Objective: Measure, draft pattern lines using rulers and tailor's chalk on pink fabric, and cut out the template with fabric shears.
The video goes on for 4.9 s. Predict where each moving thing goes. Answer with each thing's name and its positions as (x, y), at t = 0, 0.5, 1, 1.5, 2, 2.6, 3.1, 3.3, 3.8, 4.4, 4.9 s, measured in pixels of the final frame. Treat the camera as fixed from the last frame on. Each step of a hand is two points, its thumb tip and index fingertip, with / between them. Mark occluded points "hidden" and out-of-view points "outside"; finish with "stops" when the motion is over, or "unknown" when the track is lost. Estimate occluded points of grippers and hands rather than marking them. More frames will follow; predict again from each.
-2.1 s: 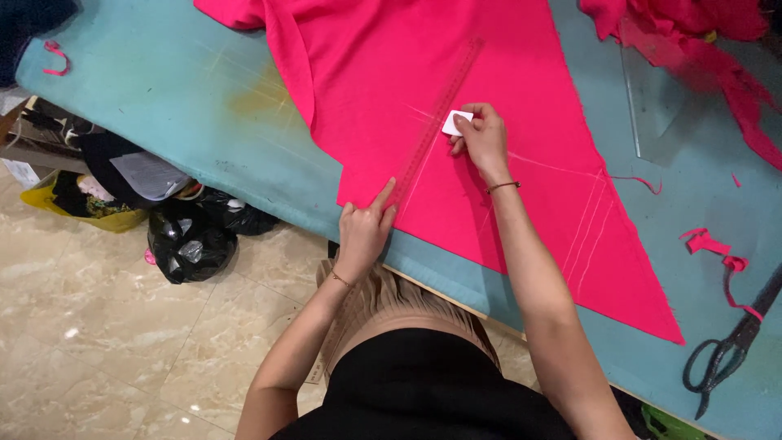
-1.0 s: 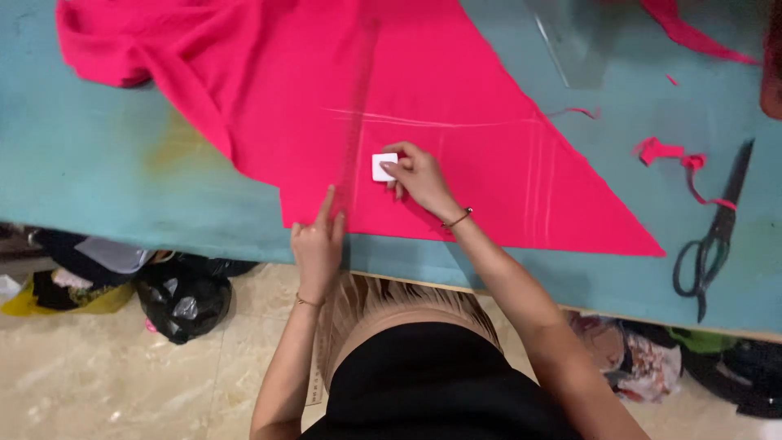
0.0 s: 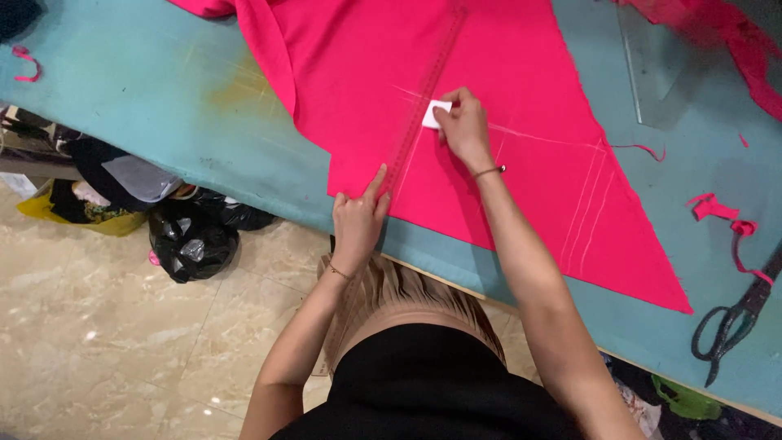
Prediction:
clear straight ruler: (419, 108) (424, 98) (376, 85) (280, 39) (478, 68) (738, 243) outside (768, 222) stops
white square tailor's chalk: (436, 115) (394, 239) (454, 250) (413, 277) (473, 262) (643, 310) (724, 245) (727, 218) stops
black fabric shears: (748, 306) (748, 306) (748, 306) (748, 306) (748, 306) (748, 306) (748, 306) (748, 306) (740, 326) (724, 399) (575, 373)
left hand: (386, 195)/(382, 165) (388, 195)/(383, 168) (353, 189)/(345, 156) (304, 74)/(276, 32) (440, 163)/(443, 148) (537, 263)/(561, 230) (563, 290)/(585, 253) (559, 279)/(574, 244) (573, 192)/(585, 155) (575, 202)/(588, 166) (514, 284)/(522, 281)
right hand: (436, 109)/(443, 105) (393, 230)/(397, 226) (455, 248)/(452, 238) (412, 273)/(409, 266) (457, 268)/(458, 270) (618, 310)/(605, 317) (705, 244)/(697, 247) (720, 251)/(742, 251) (683, 350)/(725, 349) (661, 421)/(671, 411) (579, 415)/(533, 391)

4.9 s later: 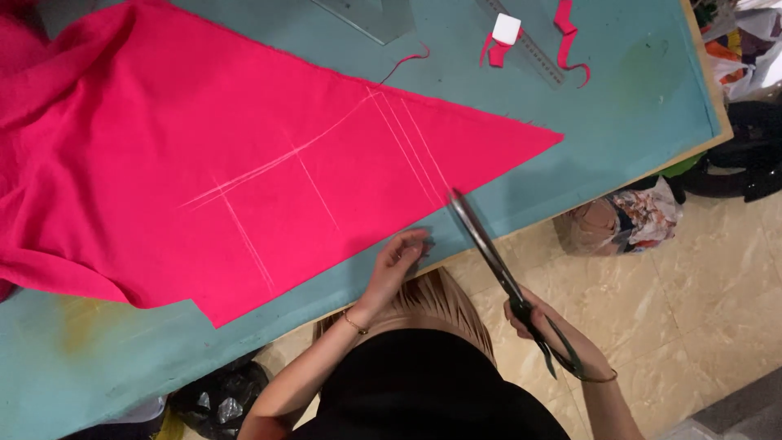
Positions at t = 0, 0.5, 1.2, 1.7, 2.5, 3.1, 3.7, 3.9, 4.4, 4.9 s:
black fabric shears: (507, 281) (479, 265) (469, 250) (463, 249) (465, 249) (463, 243) (454, 222) (448, 212) (434, 187) (423, 160)
left hand: (418, 247)/(425, 235) (416, 227)/(429, 208) (411, 218)/(429, 205) (406, 216)/(422, 203) (408, 218)/(428, 206) stops
right hand: (541, 306)/(507, 308) (488, 285)/(476, 257) (470, 271)/(471, 241) (464, 275)/(464, 242) (470, 266)/(457, 255) (468, 260)/(456, 254) (457, 232)/(449, 242) (454, 223)/(447, 232) (441, 193)/(440, 211) (427, 170)/(435, 192)

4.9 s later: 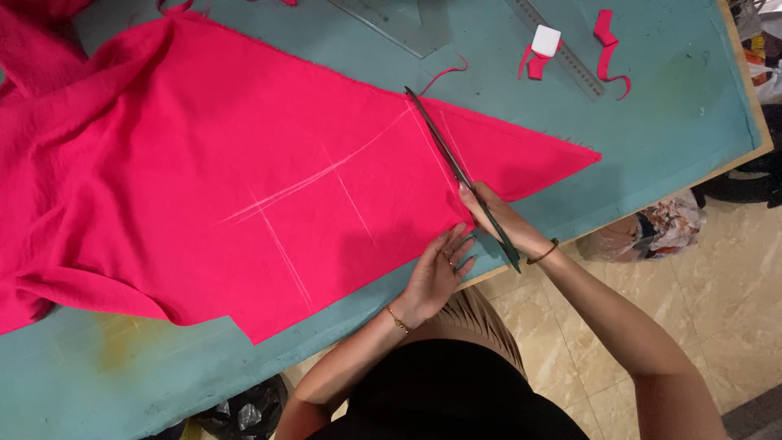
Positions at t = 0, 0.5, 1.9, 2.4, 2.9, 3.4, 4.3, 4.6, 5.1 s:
black fabric shears: (462, 180) (469, 170) (553, 168) (539, 144) (492, 66) (467, 61) (459, 66) (455, 69) (469, 64)
left hand: (441, 235)/(461, 226) (441, 233)/(460, 224) (457, 247)/(476, 236) (473, 184)/(451, 158) (480, 136)/(431, 122) (486, 127)/(431, 120) (485, 122)/(431, 116) stops
right hand: (463, 189)/(468, 209) (473, 179)/(470, 204) (552, 187)/(543, 179) (561, 157)/(536, 139) (517, 65)/(478, 71) (495, 59)/(453, 65) (482, 64)/(448, 68) (480, 66)/(447, 72) (491, 66)/(458, 65)

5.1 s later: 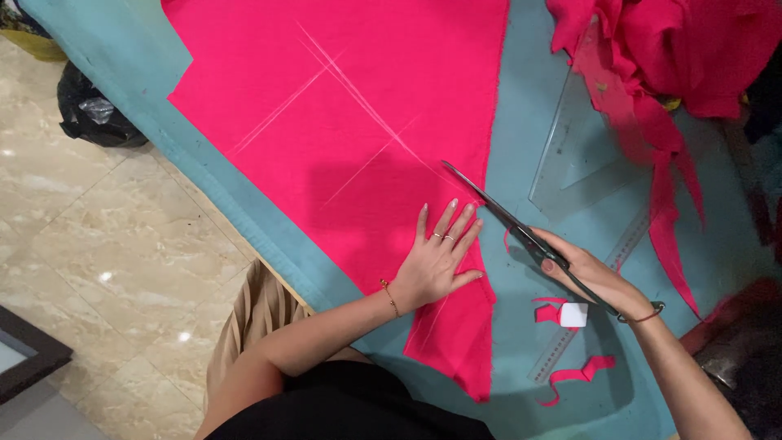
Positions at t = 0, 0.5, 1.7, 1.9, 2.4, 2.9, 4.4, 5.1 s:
black fabric shears: (535, 242) (535, 239) (488, 194) (486, 190) (483, 191) (454, 173) (421, 120) (427, 116)
right hand: (539, 265)/(532, 231) (538, 259)/(531, 230) (493, 213)/(493, 210) (490, 212)/(488, 207) (491, 205)/(495, 222) (459, 190)/(457, 201) (418, 132)/(427, 149) (425, 125)/(436, 148)

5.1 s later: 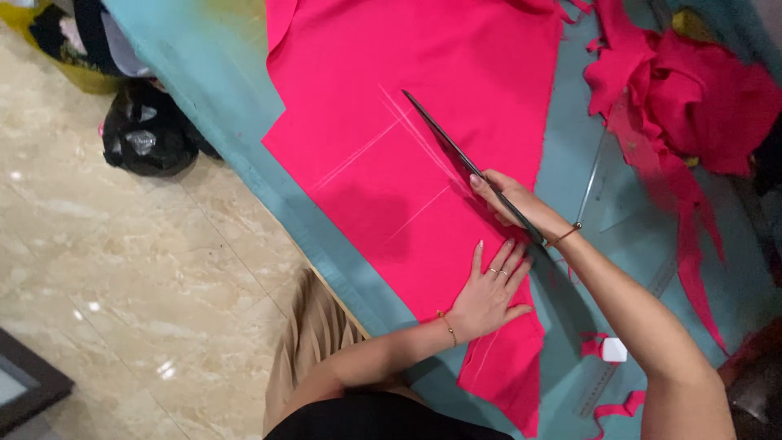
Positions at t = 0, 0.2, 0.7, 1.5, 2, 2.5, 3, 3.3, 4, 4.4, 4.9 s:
black fabric shears: (474, 170) (482, 185) (551, 296) (352, 387) (297, 338) (285, 296) (296, 267) (298, 265) (309, 254) (318, 240) (340, 221)
large pink fabric: (409, 104) (409, 104) (383, 28) outside outside outside outside outside outside outside outside
left hand: (531, 308)/(527, 258) (533, 317)/(529, 264) (501, 204)/(524, 187) outside (372, 44)/(376, 25) (319, 198)/(335, 184) (319, 198)/(334, 185) (321, 193)/(334, 184) (322, 189)/(330, 185) (321, 183)/(329, 180) (317, 182)/(325, 179)
right hand: (474, 178)/(479, 197) (479, 192)/(484, 207) (536, 321)/(528, 301) (337, 419)/(336, 378) (289, 361)/(299, 326) (263, 309)/(296, 294) (266, 271)/(300, 266) (273, 270)/(301, 266) (287, 259)/(303, 249) (305, 243)/(308, 235) (328, 224)/(333, 220)

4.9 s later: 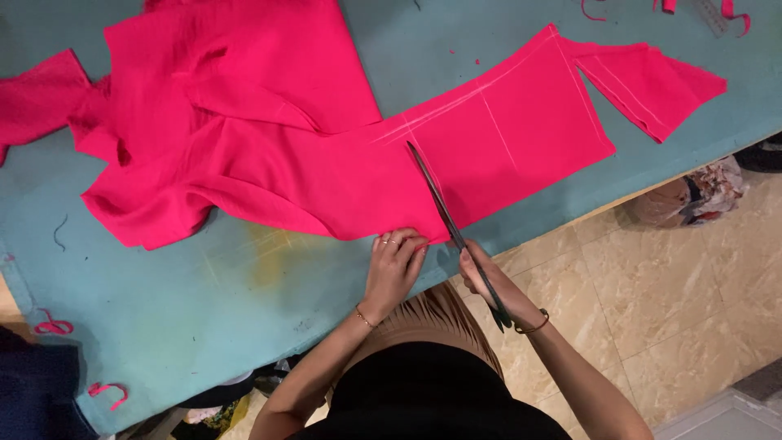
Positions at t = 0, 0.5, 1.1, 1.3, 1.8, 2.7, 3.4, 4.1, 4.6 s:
black fabric shears: (457, 238) (451, 222) (447, 211) (448, 209) (513, 179) (684, 59) (645, 80) (619, 9) (601, 6)
large pink fabric: (238, 132) (237, 122) (241, 119) (245, 115) (283, 82) (575, 74) stops
triangular pink fabric offcut: (651, 86) (651, 86) (651, 86) (651, 86) (651, 86) (746, 15) (726, 31) stops
left hand: (423, 250)/(423, 242) (424, 252)/(425, 243) (427, 251)/(428, 244) (428, 250)/(429, 242) (294, 186)/(281, 176) (580, 141)/(557, 104) (589, 126)/(562, 90) (574, 71)/(530, 66) (582, 63)/(525, 70)
right hand: (462, 251)/(449, 244) (455, 233)/(448, 242) (451, 218)/(449, 235) (450, 215)/(447, 232) (517, 197)/(509, 197) (675, 80)/(691, 55) (663, 92)/(637, 91) outside/(600, 24) outside/(582, 20)

